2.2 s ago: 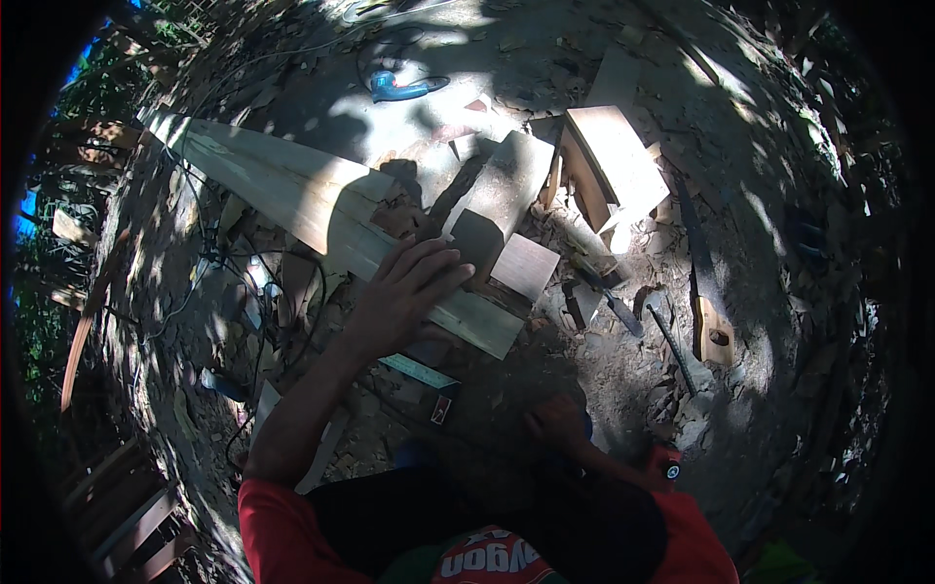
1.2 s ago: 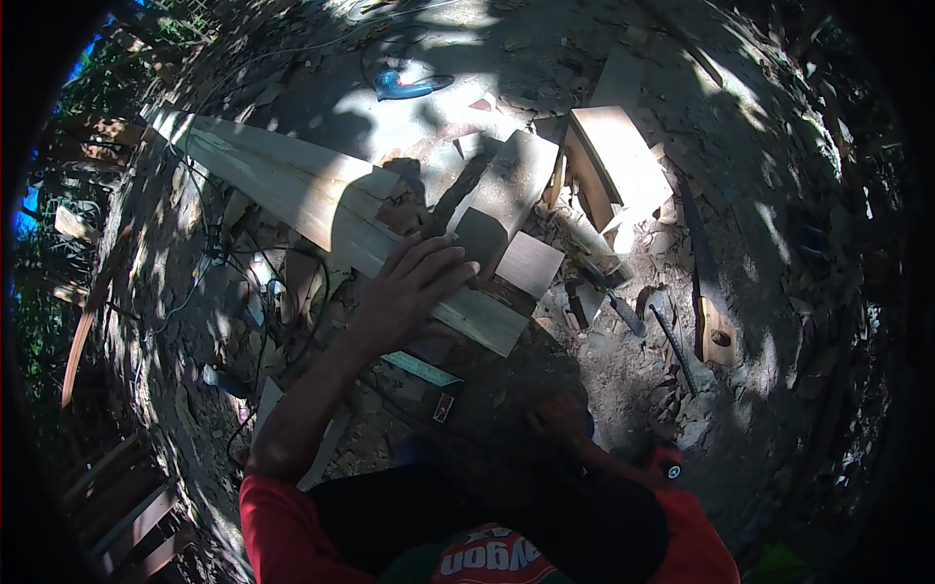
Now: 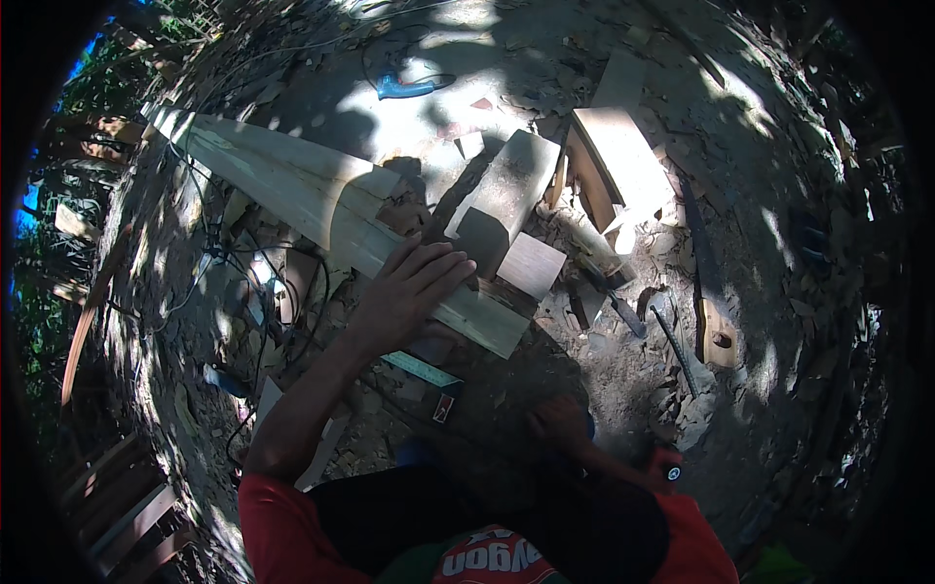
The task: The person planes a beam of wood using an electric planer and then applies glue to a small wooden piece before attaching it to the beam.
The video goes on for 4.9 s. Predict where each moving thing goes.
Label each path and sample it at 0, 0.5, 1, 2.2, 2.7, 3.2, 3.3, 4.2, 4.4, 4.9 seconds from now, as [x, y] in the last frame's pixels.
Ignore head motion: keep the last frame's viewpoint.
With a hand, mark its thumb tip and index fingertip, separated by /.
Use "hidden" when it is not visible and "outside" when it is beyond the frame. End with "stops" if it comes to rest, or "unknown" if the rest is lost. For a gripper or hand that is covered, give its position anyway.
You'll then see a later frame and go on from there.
left hand: [454, 336]/[471, 263] [439, 340]/[438, 238] [448, 340]/[441, 245] [408, 303]/[413, 232] [376, 307]/[337, 222] [400, 304]/[406, 231] [400, 308]/[404, 227] [369, 314]/[392, 247] [370, 318]/[388, 251] [379, 318]/[400, 249]

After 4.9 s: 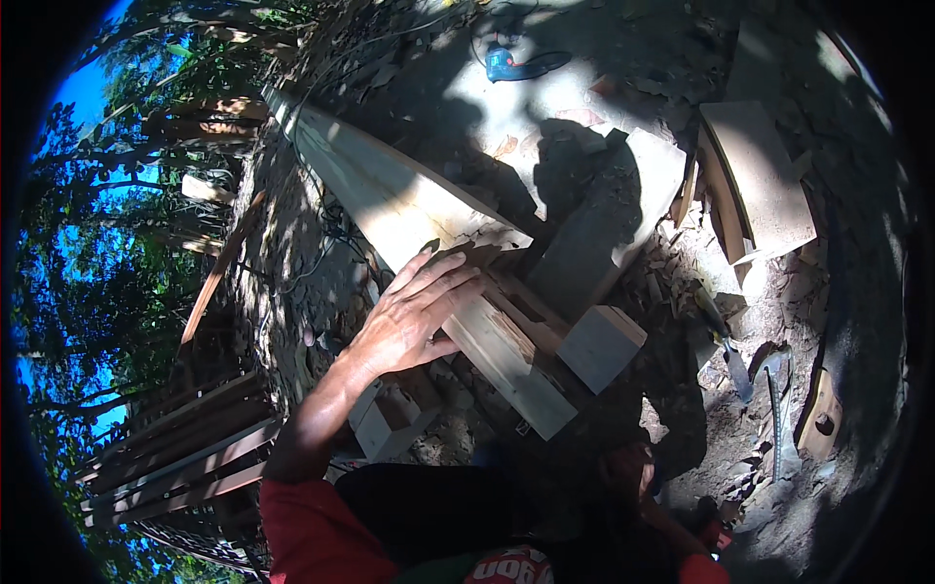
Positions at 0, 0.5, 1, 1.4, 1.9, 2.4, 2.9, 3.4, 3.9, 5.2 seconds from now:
left hand: [456, 348]/[479, 284] [461, 343]/[482, 277] [474, 336]/[493, 270] [481, 332]/[486, 261] [479, 478]/[479, 459] [451, 430]/[450, 418] [508, 439]/[516, 426] [395, 402]/[403, 376] [411, 489]/[414, 447] [445, 441]/[445, 416]
right hand: [601, 463]/[609, 465] [606, 458]/[611, 461] [606, 452]/[612, 452] [609, 449]/[615, 448] [609, 440]/[620, 439] [595, 456]/[598, 448] [637, 458]/[657, 454] [603, 474]/[613, 484] [612, 448]/[613, 462] [687, 386]/[680, 403]

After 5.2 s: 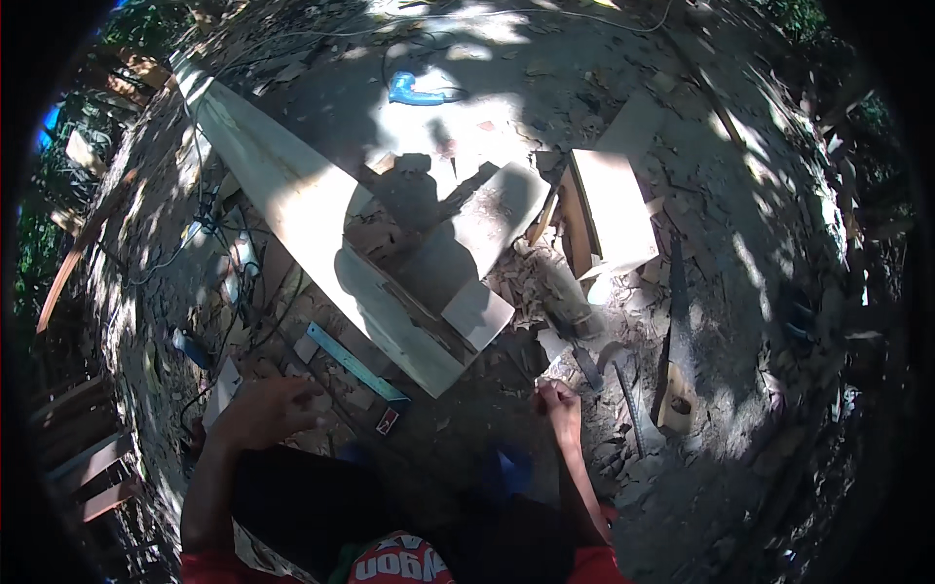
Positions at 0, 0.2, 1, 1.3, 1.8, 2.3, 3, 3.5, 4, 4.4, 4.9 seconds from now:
small white glue bottle: [599, 291] [600, 291] [568, 294] [508, 254] [525, 249] [576, 332] [569, 331] [578, 339] [533, 346] [539, 351] [543, 351]
left hand: [321, 423]/[316, 400] [310, 399]/[311, 373] [324, 343]/[308, 286] [347, 338]/[354, 254] [343, 315]/[336, 255] [440, 264]/[455, 241] [449, 268]/[456, 255] [455, 217]/[449, 216] [343, 268]/[336, 269] [366, 286]/[367, 281] [374, 323]/[349, 271]
right hand: [542, 380]/[536, 396] [604, 293]/[620, 290] [560, 312]/[565, 285] [505, 278]/[510, 243] [530, 273]/[543, 246] [563, 346]/[574, 332] [561, 345]/[564, 335] [570, 346]/[575, 334] [528, 357]/[534, 344] [534, 361]/[541, 347] [538, 358]/[542, 346]

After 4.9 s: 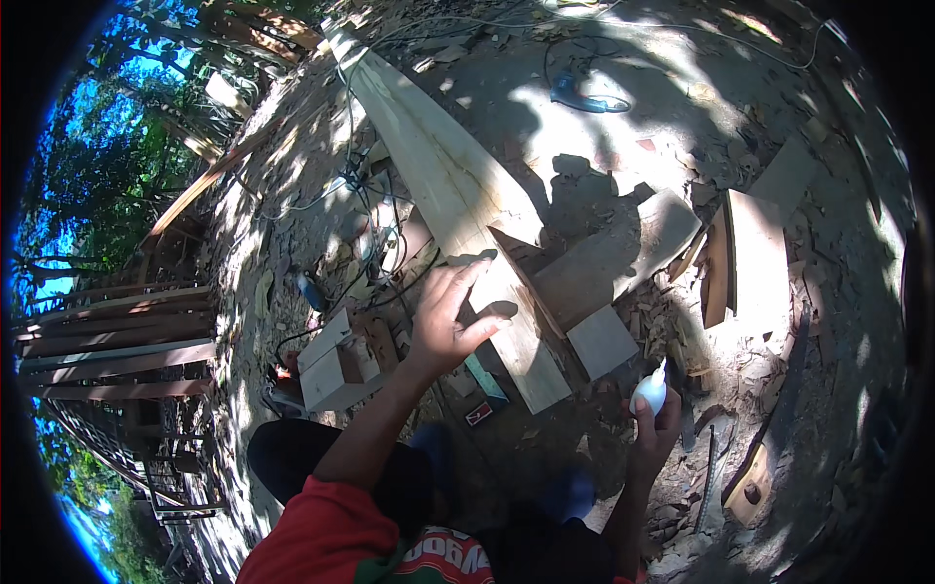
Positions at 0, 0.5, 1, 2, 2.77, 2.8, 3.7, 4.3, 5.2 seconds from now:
small white glue bottle: [650, 393] [652, 389] [674, 381] [578, 259] [565, 271] [566, 271] [566, 272] [599, 270] [718, 347]
left hand: [497, 321]/[484, 265] [510, 334]/[495, 270] [513, 322]/[497, 260] [468, 279]/[480, 254] [498, 252]/[510, 256] [498, 252]/[510, 256] [499, 253]/[511, 257] [492, 250]/[509, 254] [481, 248]/[498, 255]
right hand: [644, 398]/[651, 387] [647, 396]/[652, 384] [665, 387]/[675, 374] [585, 271]/[581, 259] [569, 283]/[573, 268] [569, 283]/[572, 268] [568, 284]/[574, 267] [602, 281]/[599, 264] [713, 352]/[716, 343]

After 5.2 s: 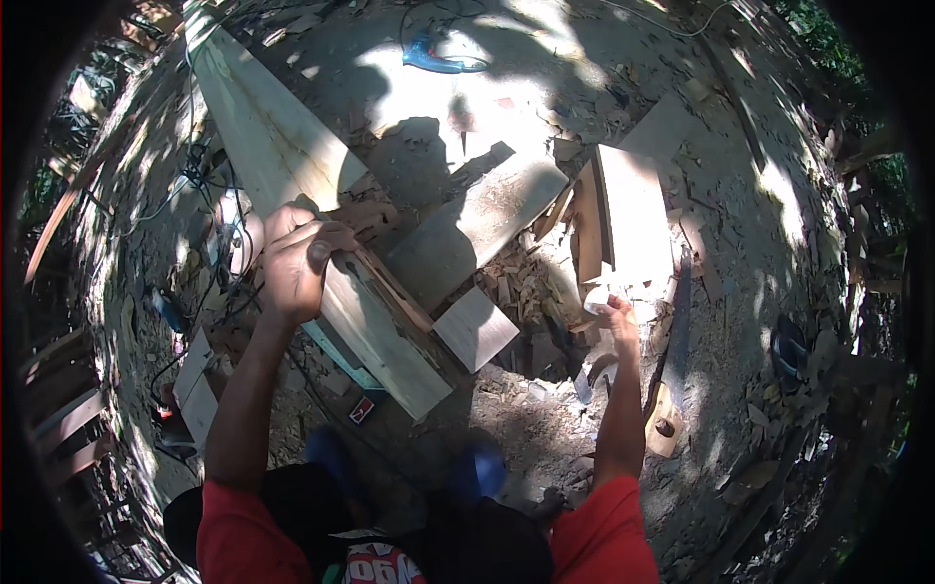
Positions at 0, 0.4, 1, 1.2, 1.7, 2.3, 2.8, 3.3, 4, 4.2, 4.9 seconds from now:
small white glue bottle: [598, 299] [591, 293] [569, 273] [555, 260] [555, 260] [555, 260] hidden hidden hidden hidden hidden
left hand: [325, 242]/[347, 244] [327, 260]/[344, 252] [351, 260]/[357, 256] [356, 268]/[360, 260] [346, 262]/[365, 259] [346, 261]/[366, 256] [348, 260]/[362, 255] [350, 265]/[354, 257] [359, 295]/[346, 256] [361, 296]/[346, 262] [358, 290]/[349, 268]
right hand: [594, 305]/[595, 296] [575, 299]/[568, 289] [427, 299]/[389, 279] [425, 305]/[391, 284] [421, 302]/[391, 281] [420, 304]/[393, 279] [419, 303]/[391, 280] stops

